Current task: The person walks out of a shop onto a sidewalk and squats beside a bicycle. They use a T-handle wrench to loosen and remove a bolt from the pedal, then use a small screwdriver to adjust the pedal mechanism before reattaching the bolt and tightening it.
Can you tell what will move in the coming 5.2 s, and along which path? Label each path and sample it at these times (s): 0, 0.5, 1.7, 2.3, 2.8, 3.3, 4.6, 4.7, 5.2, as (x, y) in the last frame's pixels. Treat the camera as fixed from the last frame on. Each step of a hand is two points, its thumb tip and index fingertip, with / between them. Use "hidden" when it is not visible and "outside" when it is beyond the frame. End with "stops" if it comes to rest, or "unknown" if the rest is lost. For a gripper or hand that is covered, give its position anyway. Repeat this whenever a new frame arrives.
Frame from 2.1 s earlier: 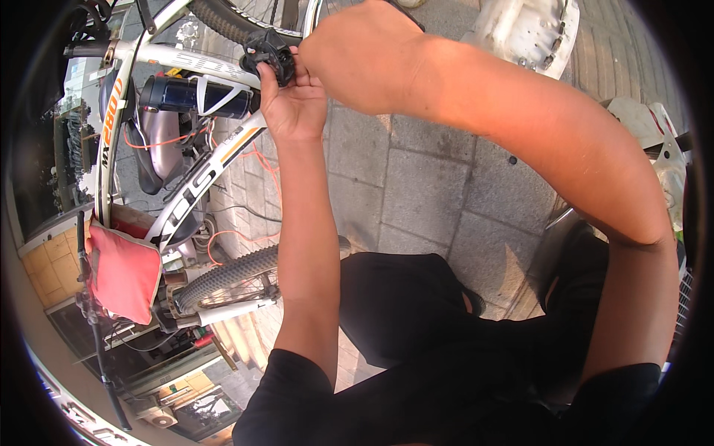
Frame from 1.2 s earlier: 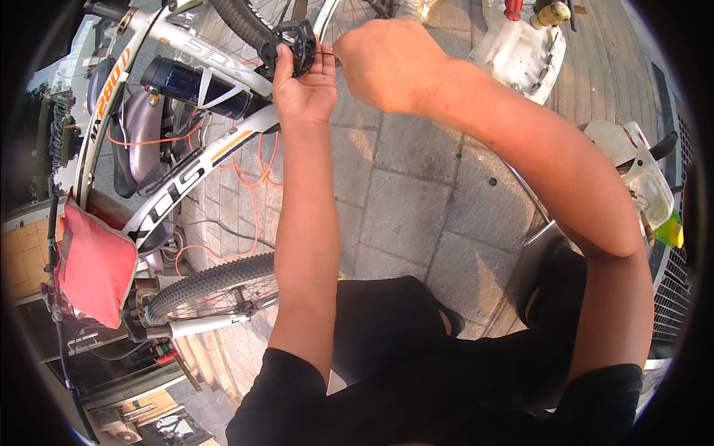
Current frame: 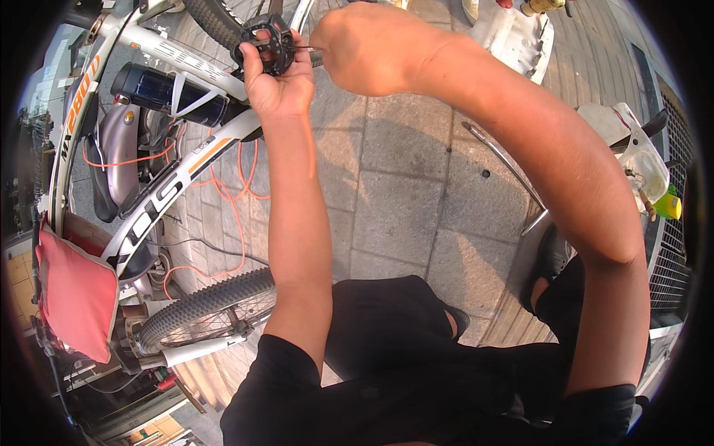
small thin screwdriver: (311, 48) (315, 36) (312, 33) (315, 33) (315, 41) stops
right hand: (346, 68)/(340, 60) (350, 53)/(359, 54) (344, 53)/(350, 53) (355, 60)/(355, 54) (346, 63)/(340, 58) (334, 64)/(333, 53) stops

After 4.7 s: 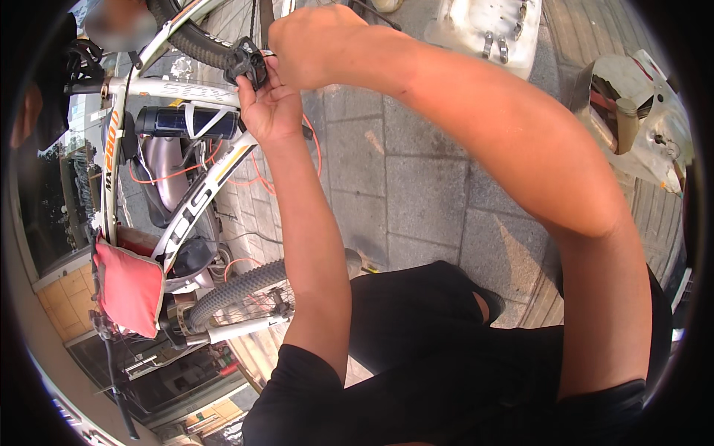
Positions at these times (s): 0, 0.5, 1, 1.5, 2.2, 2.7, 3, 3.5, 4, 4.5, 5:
black bicycle pedal: (247, 64) (247, 62) (246, 63) (247, 65) (247, 64) (259, 50) (339, 36) (350, 170) (253, 133) (244, 111) (243, 112)
small thin screwdriver: (270, 56) (270, 57) (271, 58) (271, 59) (274, 59) (313, 45) (338, 87) (357, 120) (320, 124) (266, 110) (263, 110)
left hand: (235, 79)/(253, 61) (235, 80)/(253, 60) (234, 81)/(254, 62) (237, 78)/(254, 57) (234, 76)/(258, 58) (251, 50)/(267, 44) (333, 35)/(343, 36) (349, 171)/(354, 167) (240, 137)/(252, 121) (219, 116)/(237, 86) (219, 123)/(244, 90)
right hand: (294, 73)/(292, 64) (295, 75)/(293, 64) (290, 73)/(293, 64) (295, 73)/(294, 63) (297, 76)/(298, 63) (333, 53)/(326, 43) (357, 98)/(349, 84) (373, 126)/(371, 117) (342, 129)/(337, 119) (278, 112)/(270, 103) (283, 120)/(278, 113)

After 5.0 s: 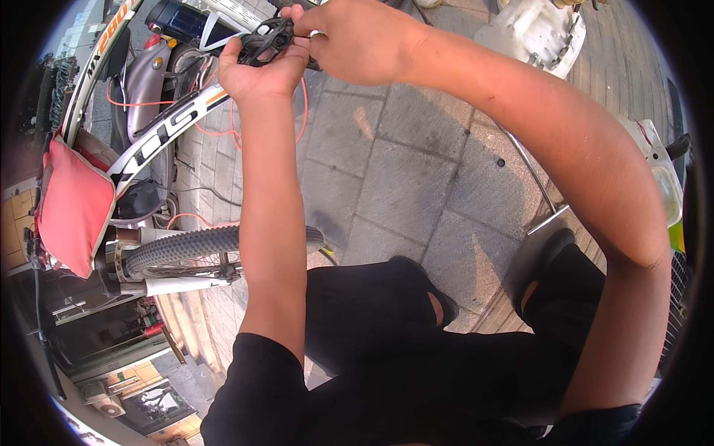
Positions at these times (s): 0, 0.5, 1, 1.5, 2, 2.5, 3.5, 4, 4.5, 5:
small thin screwdriver: (305, 37) (294, 37) (303, 45) hidden hidden hidden (293, 51) stops
right hand: (325, 52)/(316, 47) (320, 54)/(322, 50) (342, 65)/(340, 62) (331, 63)/(332, 56) (335, 72)/(335, 69) (327, 67)/(323, 60) (330, 68)/(324, 65) (329, 73)/(321, 66) (326, 72)/(321, 66) (323, 66)/(319, 64)

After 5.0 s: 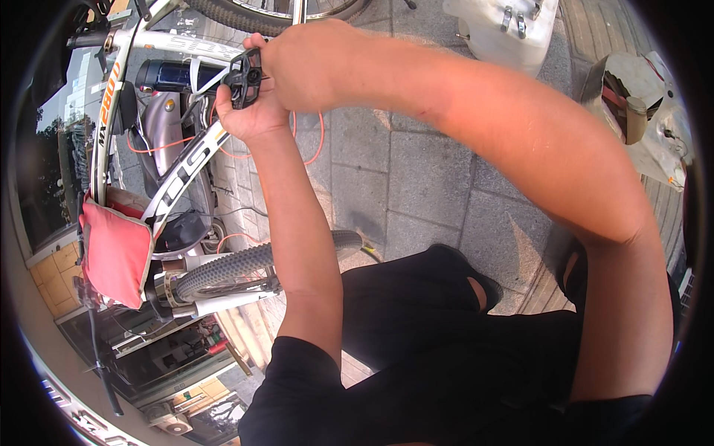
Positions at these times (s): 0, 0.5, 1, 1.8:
small thin screwdriver: (264, 78) (368, 105) (431, 131) (479, 144)
right hand: (298, 86)/(297, 82) (297, 89)/(297, 81) (455, 155)/(452, 138) unknown

